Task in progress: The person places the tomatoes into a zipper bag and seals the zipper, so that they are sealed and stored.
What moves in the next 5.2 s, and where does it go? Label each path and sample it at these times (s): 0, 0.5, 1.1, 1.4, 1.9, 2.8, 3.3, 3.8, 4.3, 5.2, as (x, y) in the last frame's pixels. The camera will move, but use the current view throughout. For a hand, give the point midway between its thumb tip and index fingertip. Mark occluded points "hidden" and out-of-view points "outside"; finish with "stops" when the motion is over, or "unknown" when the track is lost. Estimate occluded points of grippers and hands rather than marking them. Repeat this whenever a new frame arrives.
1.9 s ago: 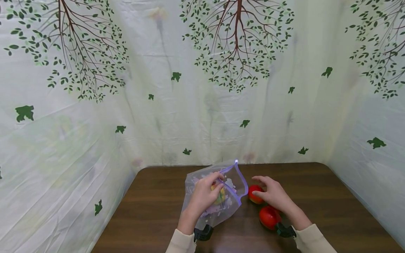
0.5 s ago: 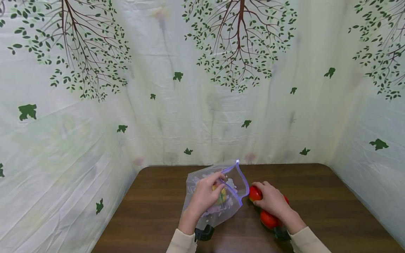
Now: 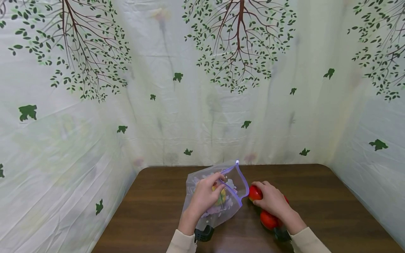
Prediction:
red tomato with yellow patch: (256, 193) (257, 191) (258, 189) (258, 188) (259, 186) (258, 181) (256, 181) (253, 182) (247, 184) (240, 188)
right hand: (247, 193) (247, 189) (249, 188) (249, 187) (250, 184) (249, 180) (247, 181) (244, 181) (239, 182) (233, 185)

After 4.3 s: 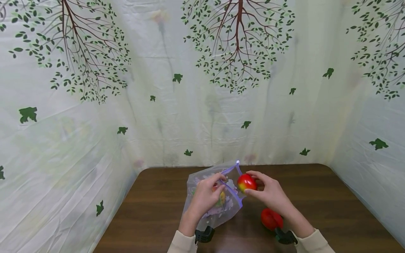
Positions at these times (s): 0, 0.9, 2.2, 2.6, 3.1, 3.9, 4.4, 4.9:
red tomato with yellow patch: (247, 184) (240, 189) (233, 195) (228, 199) (220, 204) stops
right hand: (239, 182) (233, 186) (229, 189) (228, 189) (227, 188) (227, 188) (234, 185) (248, 185)

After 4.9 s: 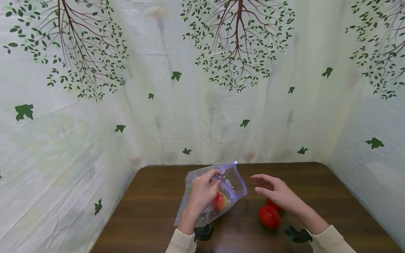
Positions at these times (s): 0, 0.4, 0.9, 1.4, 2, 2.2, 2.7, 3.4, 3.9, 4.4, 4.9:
red tomato with yellow patch: (276, 202) (276, 202) (276, 202) (275, 200) (276, 199) (276, 199) (277, 200) (278, 196) (279, 191) (278, 187) (273, 183)
right hand: (247, 183) (257, 186) (266, 191) (266, 194) (267, 195) (267, 196) (267, 195) (269, 191) (271, 185) (270, 180) (266, 176)

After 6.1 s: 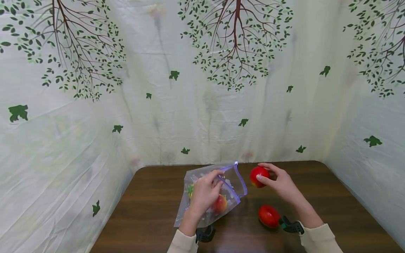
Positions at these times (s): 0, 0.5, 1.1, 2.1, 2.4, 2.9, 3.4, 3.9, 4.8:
red tomato with yellow patch: (260, 177) (253, 179) (244, 184) (238, 187) (236, 190) (232, 193) (229, 194) (228, 194) (223, 192)
right hand: (252, 171) (244, 175) (235, 178) (231, 180) (230, 183) (226, 186) (225, 183) stops

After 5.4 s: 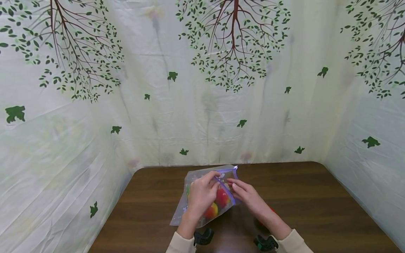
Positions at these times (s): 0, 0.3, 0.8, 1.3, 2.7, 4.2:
right hand: (224, 182) (224, 183) (225, 185) (229, 184) (243, 191) (255, 208)

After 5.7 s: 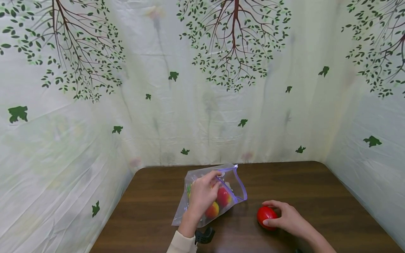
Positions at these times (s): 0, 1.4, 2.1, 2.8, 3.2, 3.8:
red tomato: (268, 217) (267, 213) (266, 207) (264, 202) (261, 200) (257, 196)
right hand: (257, 212) (257, 209) (256, 203) (253, 198) (250, 196) (248, 193)

